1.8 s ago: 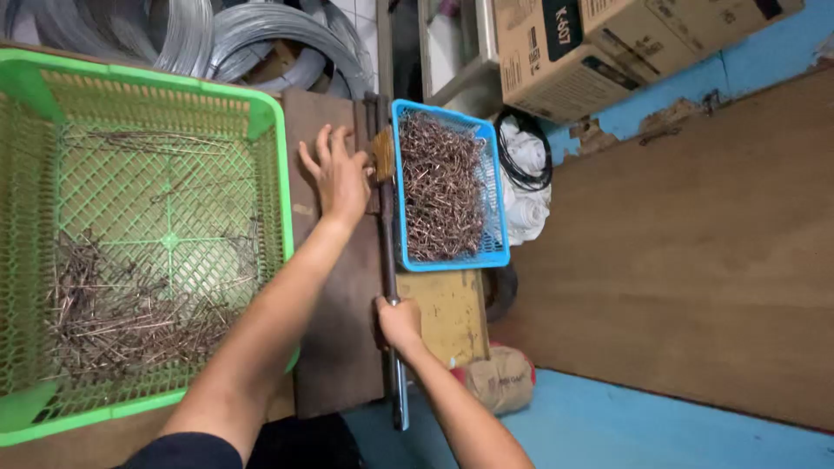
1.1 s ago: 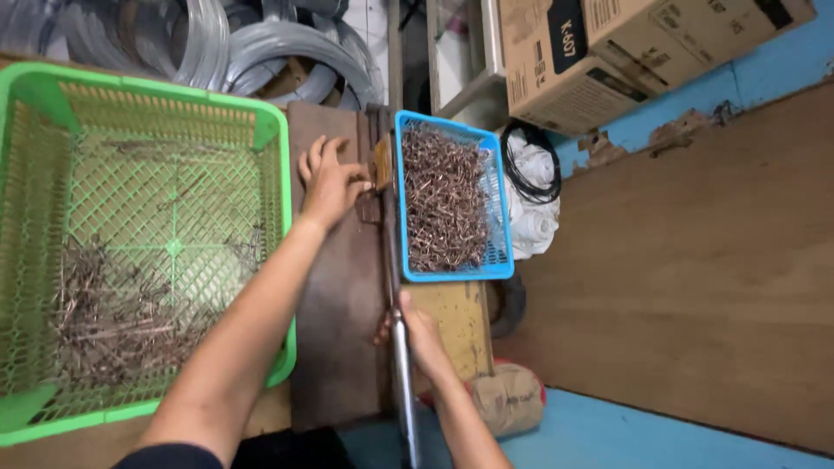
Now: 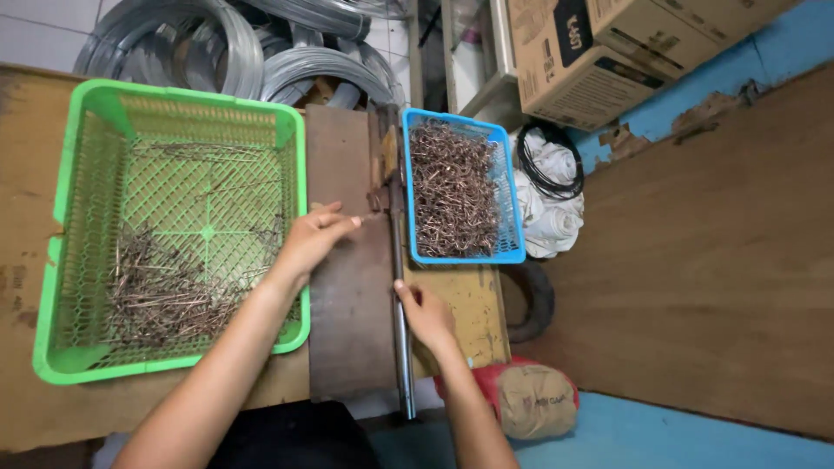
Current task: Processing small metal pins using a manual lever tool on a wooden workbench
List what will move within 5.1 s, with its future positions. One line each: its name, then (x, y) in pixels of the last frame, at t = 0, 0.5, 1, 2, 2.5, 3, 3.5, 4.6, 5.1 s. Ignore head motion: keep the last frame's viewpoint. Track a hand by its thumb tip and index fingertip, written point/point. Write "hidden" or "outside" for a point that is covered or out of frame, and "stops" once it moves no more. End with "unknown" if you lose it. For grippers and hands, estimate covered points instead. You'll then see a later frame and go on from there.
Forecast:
metal lever with chrome handle: (399, 271) (402, 281) (402, 281) (402, 281) (402, 281) (402, 281) (402, 281) (403, 275) (421, 267)
small copper-coloured pins: (370, 218) (465, 248) hidden hidden hidden hidden hidden hidden hidden
small copper-coloured pins: hidden hidden hidden hidden (240, 238) (241, 240) (267, 220) (369, 180) (360, 168)
left hand: (360, 219)/(356, 217) (454, 244)/(454, 239) (439, 235)/(440, 221) (215, 283)/(213, 277) (215, 251)/(205, 232) (226, 260)/(223, 248) (205, 268)/(198, 248) (352, 182)/(348, 179) (351, 168)/(348, 169)
right hand: (396, 283)/(403, 292) (477, 253)/(480, 249) (492, 227)/(498, 223) (251, 259)/(249, 258) (256, 230)/(261, 232) (259, 227)/(259, 232) (280, 210)/(277, 217) (410, 269)/(391, 280) (435, 259)/(409, 271)

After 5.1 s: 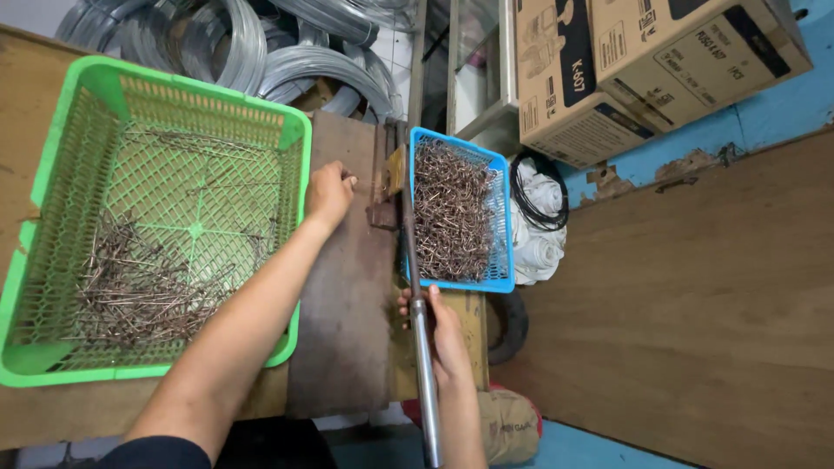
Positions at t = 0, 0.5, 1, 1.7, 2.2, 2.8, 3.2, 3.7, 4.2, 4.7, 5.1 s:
metal lever with chrome handle: (416, 292) (414, 293) (412, 293) (407, 290) (411, 287) (395, 296) (396, 296) (390, 294) (389, 292) (391, 293) (419, 285)
small copper-coloured pins: (361, 181) (361, 185) (374, 186) (378, 184) (386, 191) (393, 193) (392, 192) (386, 189) (386, 191) (383, 191) (391, 209)
left hand: (352, 180)/(349, 181) (352, 181)/(348, 182) (362, 185)/(356, 181) (366, 182)/(362, 178) (379, 187)/(372, 184) (380, 191)/(377, 188) (379, 190)/(382, 188) (379, 185)/(379, 186) (377, 185)/(380, 190) (378, 190)/(376, 187) (383, 210)/(381, 208)
right hand: (432, 286)/(403, 294) (427, 288)/(402, 294) (425, 287)/(400, 294) (406, 296)/(395, 297) (410, 294)/(400, 296) (389, 296)/(381, 300) (412, 290)/(381, 324) (406, 293)/(377, 332) (396, 291)/(369, 329) (393, 300)/(384, 318) (415, 292)/(417, 303)

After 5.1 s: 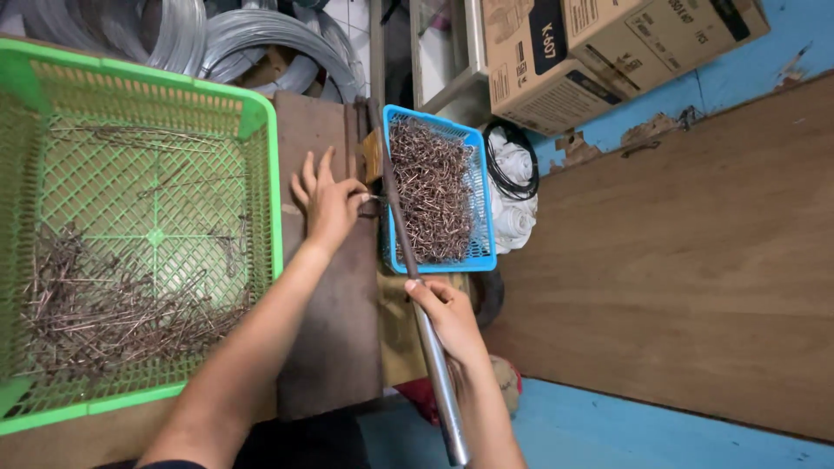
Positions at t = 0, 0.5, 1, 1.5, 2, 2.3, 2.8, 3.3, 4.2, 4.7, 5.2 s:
metal lever with chrome handle: (413, 276) (379, 293) (383, 292) (383, 292) (383, 292) (383, 292) (383, 292) (383, 292) (383, 292) (382, 288) (413, 292)
small copper-coloured pins: (374, 197) (372, 269) (418, 279) (468, 204) hidden hidden hidden hidden hidden hidden hidden
small copper-coloured pins: hidden hidden hidden hidden hidden hidden hidden (198, 270) (244, 266) (342, 202) (346, 174)
left hand: (366, 198)/(364, 196) (356, 277)/(352, 270) (406, 274)/(406, 268) (448, 213)/(448, 190) (245, 275)/(247, 267) (178, 306)/(173, 283) (178, 300)/(169, 288) (179, 286)/(181, 274) (214, 274)/(214, 260) (318, 207)/(317, 198) (334, 166)/(329, 164)
right hand: (410, 284)/(412, 293) (370, 305)/(373, 308) (430, 276)/(437, 272) (469, 204)/(473, 207) (316, 261)/(315, 255) (203, 285)/(215, 271) (198, 281)/(192, 278) (235, 253)/(232, 252) (264, 258)/(260, 261) (389, 288)/(380, 296) (431, 290)/(408, 301)

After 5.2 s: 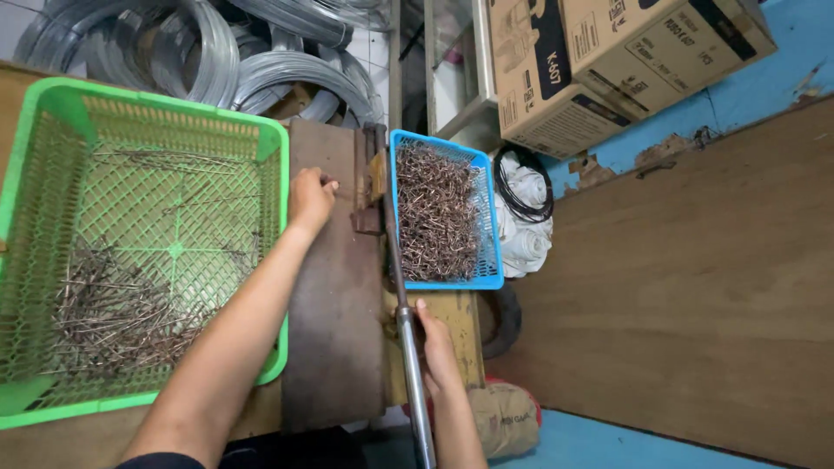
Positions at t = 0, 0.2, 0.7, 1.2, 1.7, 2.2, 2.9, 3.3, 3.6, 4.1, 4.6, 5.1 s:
metal lever with chrome handle: (403, 305) (402, 305) (391, 306) (380, 308) (383, 308) (380, 311) (379, 309) (389, 310) (412, 287) (411, 293) (377, 308) (381, 305)
small copper-coloured pins: (347, 193) (346, 188) (357, 193) (368, 196) (373, 197) (364, 193) (363, 191) (366, 200) (367, 206) (368, 230) (366, 243) (439, 274)
left hand: (335, 185)/(330, 183) (337, 182)/(333, 178) (347, 192)/(344, 191) (359, 192)/(357, 190) (363, 194)/(361, 190) (362, 192)/(356, 188) (358, 193)/(353, 187) (360, 200)/(358, 197) (359, 206)/(357, 202) (359, 233)/(356, 226) (351, 253)/(346, 248) (427, 272)/(428, 264)
right hand: (420, 303)/(398, 314) (419, 302)/(398, 316) (404, 306)/(389, 319) (385, 310)/(374, 316) (392, 299)/(369, 332) (368, 323)/(371, 336) (352, 319)/(360, 339) (395, 305)/(377, 329) (437, 271)/(395, 310) (435, 277)/(398, 319) (358, 322)/(358, 332) (448, 281)/(451, 280)

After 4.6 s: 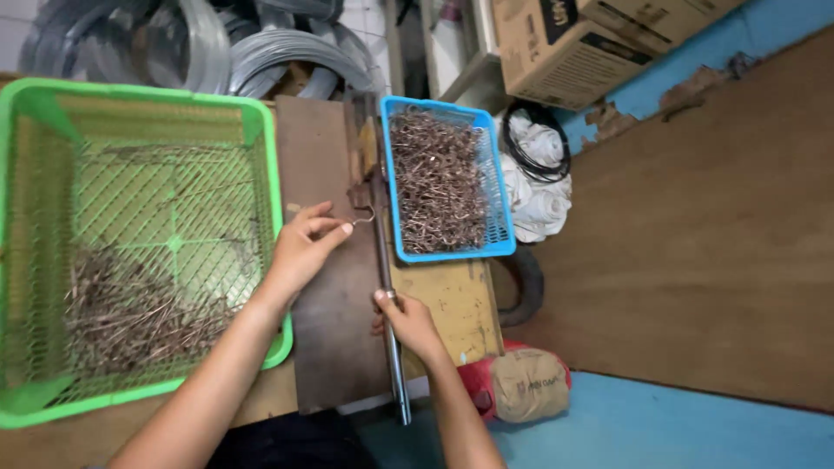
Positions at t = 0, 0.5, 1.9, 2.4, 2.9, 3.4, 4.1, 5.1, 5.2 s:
small copper-coloured pins: (365, 218) (446, 244) hidden hidden hidden hidden hidden hidden hidden
small copper-coloured pins: hidden hidden hidden (160, 277) (158, 273) (190, 264) (182, 257) (216, 239) (274, 208)
left hand: (350, 230)/(345, 225) (433, 242)/(433, 234) (171, 297)/(164, 291) (137, 266)/(133, 257) (137, 265)/(129, 256) (169, 274)/(162, 259) (147, 272)/(148, 258) (194, 244)/(194, 240) (246, 216)/(245, 210)
right hand: (367, 299)/(369, 309) (457, 250)/(460, 249) (198, 288)/(200, 274) (172, 283)/(170, 271) (171, 284)/(169, 269) (207, 248)/(210, 243) (208, 239)/(208, 243) (396, 284)/(395, 277) (397, 293)/(395, 284)

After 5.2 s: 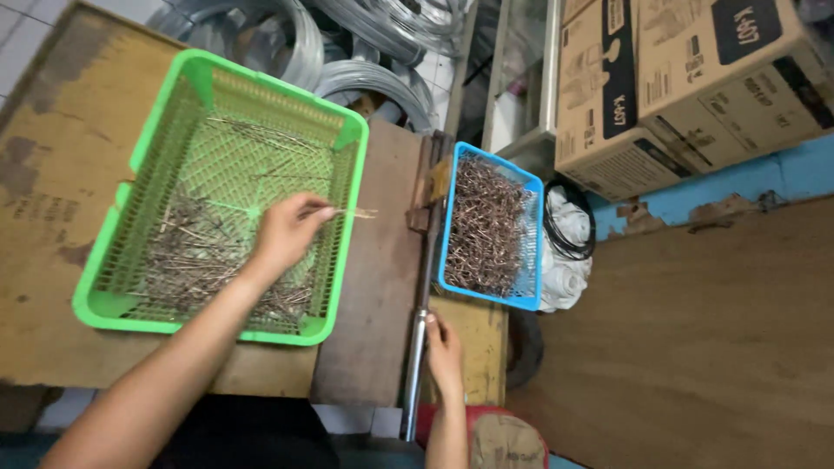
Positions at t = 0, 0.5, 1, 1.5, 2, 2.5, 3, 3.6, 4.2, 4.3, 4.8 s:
metal lever with chrome handle: (422, 305) (449, 298) (446, 298) (447, 299) (428, 303) stops
small copper-coloured pins: (356, 212) (406, 190) (411, 194) (424, 194) stops
left hand: (332, 212)/(331, 206) (400, 188)/(399, 185) (400, 190)/(398, 189) (418, 192)/(415, 192) stops
right hand: (431, 318)/(428, 310) (467, 304)/(440, 306) (458, 304)/(438, 310) (460, 302)/(439, 308) (436, 303)/(415, 309) (440, 290)/(415, 326) (408, 312)/(408, 330) (408, 309)/(410, 331) (411, 314)/(423, 297) (406, 307)/(423, 305) (433, 302)/(407, 311)

